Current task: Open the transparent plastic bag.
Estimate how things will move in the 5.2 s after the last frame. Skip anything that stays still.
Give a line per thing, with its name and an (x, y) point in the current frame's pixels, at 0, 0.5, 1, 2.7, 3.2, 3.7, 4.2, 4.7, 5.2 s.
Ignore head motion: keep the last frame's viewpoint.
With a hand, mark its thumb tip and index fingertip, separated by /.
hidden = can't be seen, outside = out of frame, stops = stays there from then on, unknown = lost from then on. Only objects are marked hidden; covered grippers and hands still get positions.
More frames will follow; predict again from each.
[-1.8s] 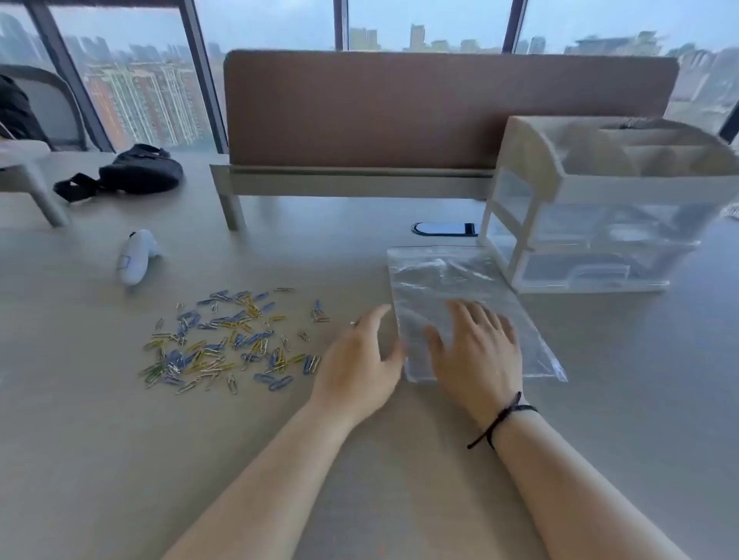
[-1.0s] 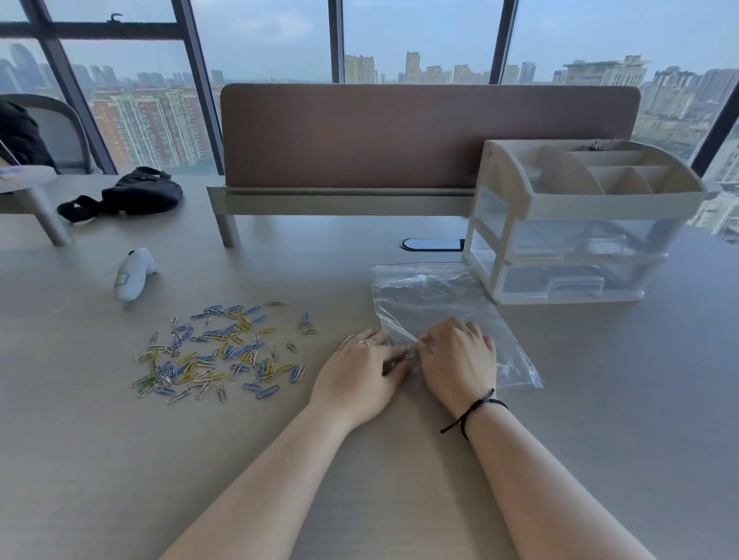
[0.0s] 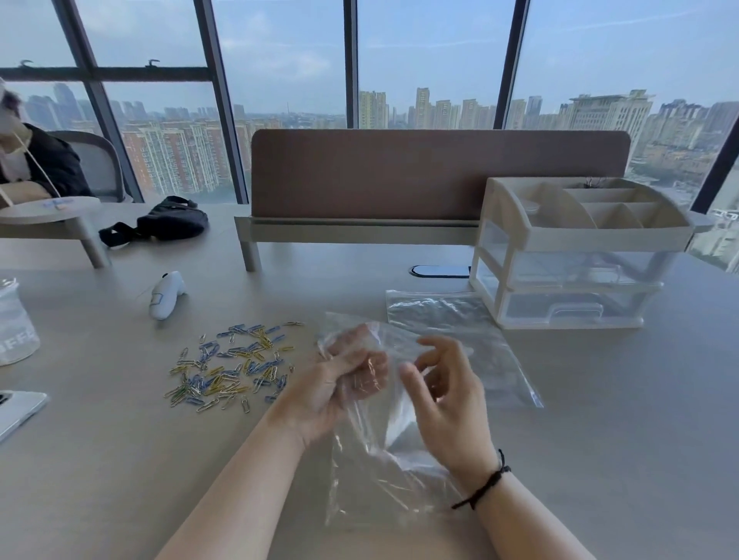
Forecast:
transparent zip plastic bag: (387, 421) (403, 426) (423, 435) outside outside outside outside outside outside
left hand: (370, 355)/(378, 330) (310, 297)/(410, 314) (394, 330)/(410, 354) (185, 546)/(217, 514) outside/(154, 547) outside outside outside outside
right hand: (402, 366)/(416, 345) (404, 331)/(409, 334) (421, 305)/(418, 321) outside unknown

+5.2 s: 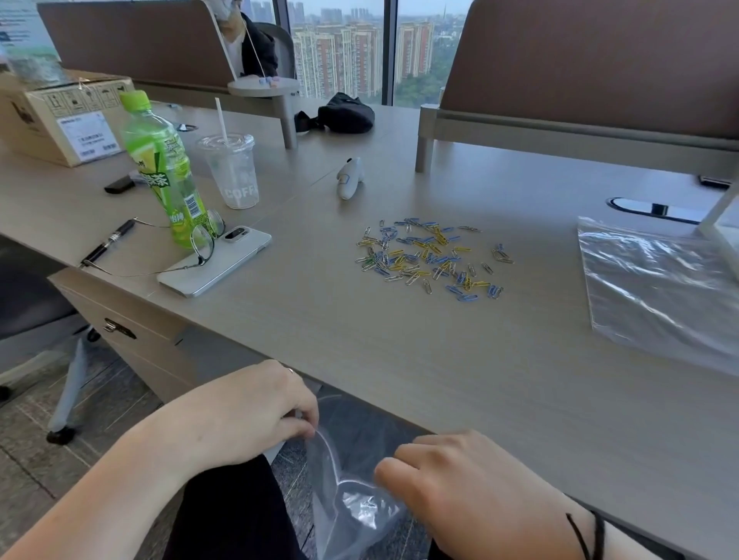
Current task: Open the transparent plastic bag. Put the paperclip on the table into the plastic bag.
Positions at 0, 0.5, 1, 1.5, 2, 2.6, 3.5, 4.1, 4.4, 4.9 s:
transparent zip plastic bag: (352, 479) (359, 471) (369, 483) (379, 493) (373, 472) (371, 460) (366, 475) (362, 475) (359, 475) (348, 484)
pile of colored paperclips: (425, 256) (425, 256) (425, 256) (425, 256) (425, 256) (418, 251) (410, 253) stops
left hand: (322, 423)/(319, 430) (325, 406)/(324, 412) (318, 424)/(331, 420) (369, 483)/(375, 466) (352, 455)/(355, 458) (347, 459)/(346, 459) (350, 449)/(350, 462) (354, 447)/(358, 452) (349, 443)/(351, 451) (347, 443)/(350, 449)
right hand: (434, 500)/(418, 507) (461, 508)/(452, 509) (439, 489)/(433, 488) (448, 496)/(453, 496) (426, 436)/(421, 430) (453, 289)/(452, 271) (388, 301)/(347, 350) (416, 264)/(367, 299) (341, 282)/(305, 332) (384, 298)/(321, 313)

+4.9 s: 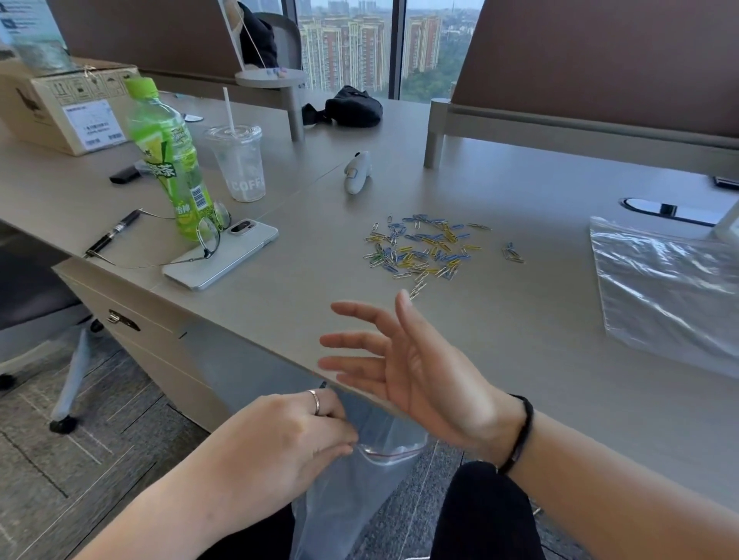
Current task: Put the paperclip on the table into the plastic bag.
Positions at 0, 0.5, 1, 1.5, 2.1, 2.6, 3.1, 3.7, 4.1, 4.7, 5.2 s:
transparent zip plastic bag: (356, 485) (379, 454) (373, 454) (354, 461) (350, 468) (350, 469) (351, 469) (346, 475) (356, 457) (357, 449) (351, 455)
pile of colored paperclips: (421, 248) (421, 248) (418, 248) (405, 259) (402, 298) (389, 364) (377, 371) (408, 248) (408, 248) (404, 246) (378, 273)
left hand: (355, 443)/(357, 448) (357, 443)/(357, 449) (353, 443)/(354, 444) (349, 441)/(351, 443) (347, 438)/(352, 444) (348, 436)/(353, 443) (352, 440)/(356, 445) (348, 436)/(352, 439) (348, 432)/(353, 434) stops
right hand: (396, 296)/(330, 310) (479, 224)/(481, 241) (440, 264)/(460, 242) (394, 359)/(390, 309) (372, 261)/(338, 300) (387, 259)/(334, 308) (369, 289)/(319, 329) (378, 295)/(314, 332) (476, 214)/(439, 242) (404, 268)/(412, 246) (368, 345)/(359, 301)

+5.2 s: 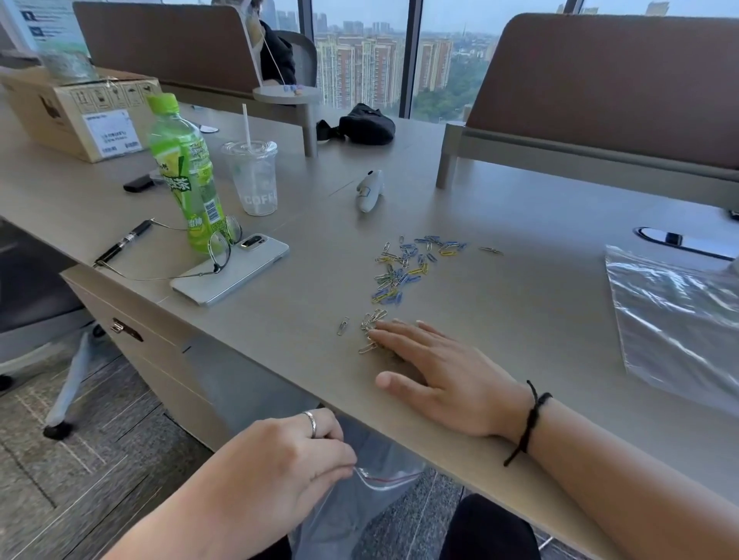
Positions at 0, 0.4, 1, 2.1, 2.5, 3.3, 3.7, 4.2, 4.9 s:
transparent zip plastic bag: (358, 494) (357, 501) (348, 502) (357, 508) (352, 508) (350, 510) (349, 515) (359, 497) (372, 454)
pile of colored paperclips: (393, 300) (380, 346) (360, 346) (387, 373) (376, 384) (379, 418) (408, 269) (408, 269) (397, 272)
left hand: (353, 469)/(356, 468) (354, 466)/(357, 474) (350, 465)/(354, 469) (360, 470)/(363, 475) (355, 467)/(360, 471) (356, 466)/(359, 471) (356, 466)/(363, 468) (360, 468)/(361, 471) (347, 445)/(338, 460)
right hand: (380, 375)/(370, 325) (364, 293)/(345, 308) (330, 320)/(318, 339) (411, 286)/(366, 317) (359, 288)/(318, 341) (388, 292)/(331, 339) (358, 329)/(305, 359) (463, 225)/(440, 246) (388, 233)/(385, 246)

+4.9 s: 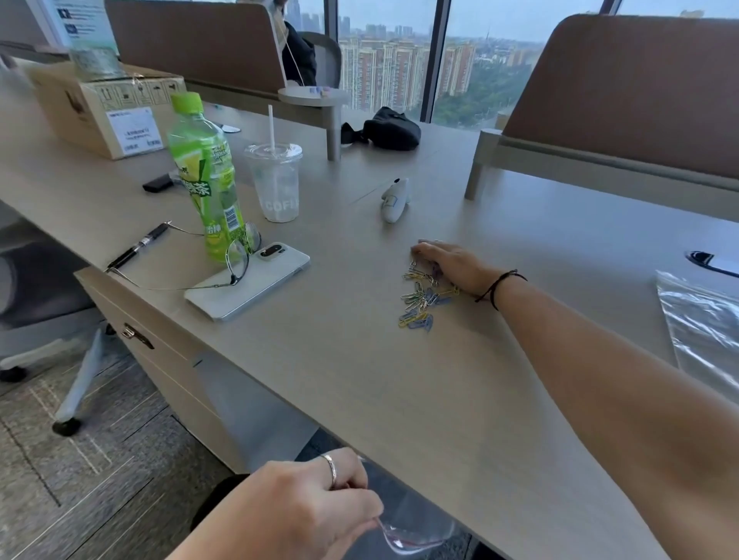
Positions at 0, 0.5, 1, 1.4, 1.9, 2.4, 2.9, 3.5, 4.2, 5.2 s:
transparent zip plastic bag: (404, 520) (402, 537) outside outside outside outside outside outside outside outside
pile of colored paperclips: (426, 291) (412, 317) (413, 402) (432, 425) (428, 428) (421, 436) (419, 439) (413, 435) (418, 422) (424, 421)
left hand: (376, 506)/(364, 523) (383, 524)/(381, 523) (393, 529)/(395, 521) (397, 539)/(402, 530) (396, 542)/(401, 534) (391, 533)/(396, 528) stops
right hand: (417, 248)/(411, 260) (396, 291)/(377, 294) (400, 379)/(372, 372) (516, 342)/(464, 338) (484, 445)/(461, 440) (452, 470)/(424, 455) (452, 414)/(429, 409) (442, 450)/(411, 443) (428, 479)/(389, 477) (454, 481)/(383, 477)

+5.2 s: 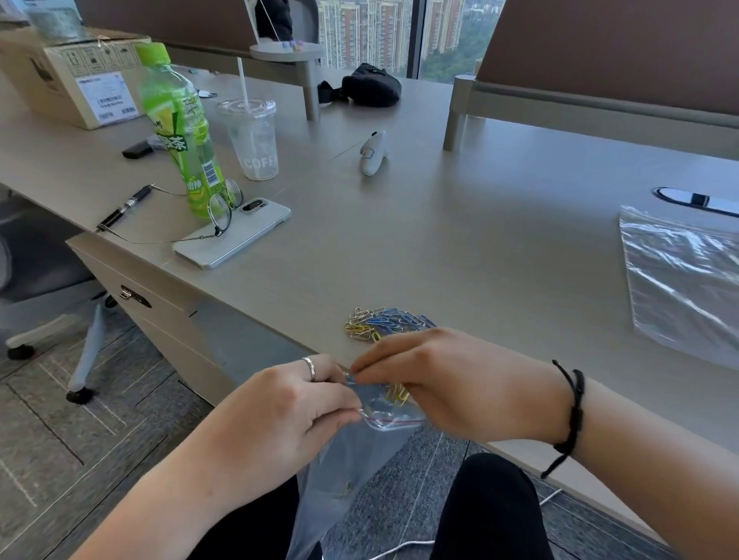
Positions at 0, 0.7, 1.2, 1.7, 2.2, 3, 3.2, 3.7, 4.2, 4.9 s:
pile of colored paperclips: (387, 326) (390, 329) (383, 331) (386, 335) (384, 344) (386, 360) (379, 370) (392, 364) (390, 367) (397, 373)
right hand: (417, 376)/(357, 378) (387, 393)/(368, 387) (399, 321)/(386, 291) (370, 273)/(349, 306) (352, 268)/(331, 309) (373, 315)/(357, 330) (358, 361)/(335, 359) (400, 345)/(377, 322) (376, 377)/(352, 333) (398, 388)/(370, 341)

